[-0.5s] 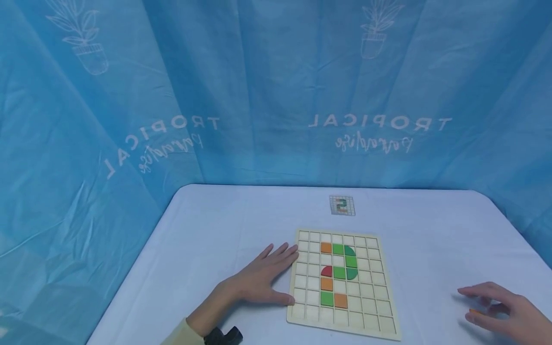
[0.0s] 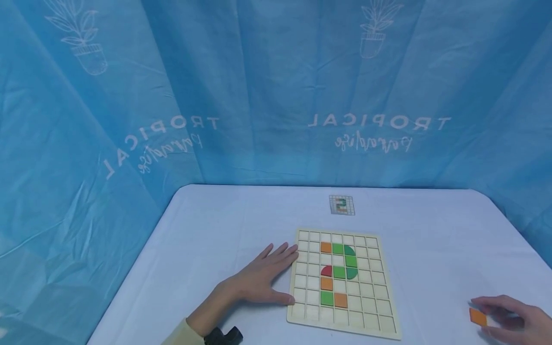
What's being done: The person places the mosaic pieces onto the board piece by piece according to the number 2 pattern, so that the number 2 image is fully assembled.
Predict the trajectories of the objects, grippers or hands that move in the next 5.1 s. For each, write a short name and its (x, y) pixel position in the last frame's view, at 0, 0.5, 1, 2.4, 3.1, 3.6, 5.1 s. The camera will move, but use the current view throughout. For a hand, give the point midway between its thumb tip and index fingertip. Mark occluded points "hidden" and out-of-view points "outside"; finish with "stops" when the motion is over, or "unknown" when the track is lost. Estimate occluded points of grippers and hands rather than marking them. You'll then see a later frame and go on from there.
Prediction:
orange square mosaic tile: (478, 316) (478, 318) (476, 317) (445, 303) (405, 295) (391, 292) (359, 301)
right hand: (463, 313) (467, 318) (464, 317) (434, 304) (396, 294) (380, 292) (351, 302)

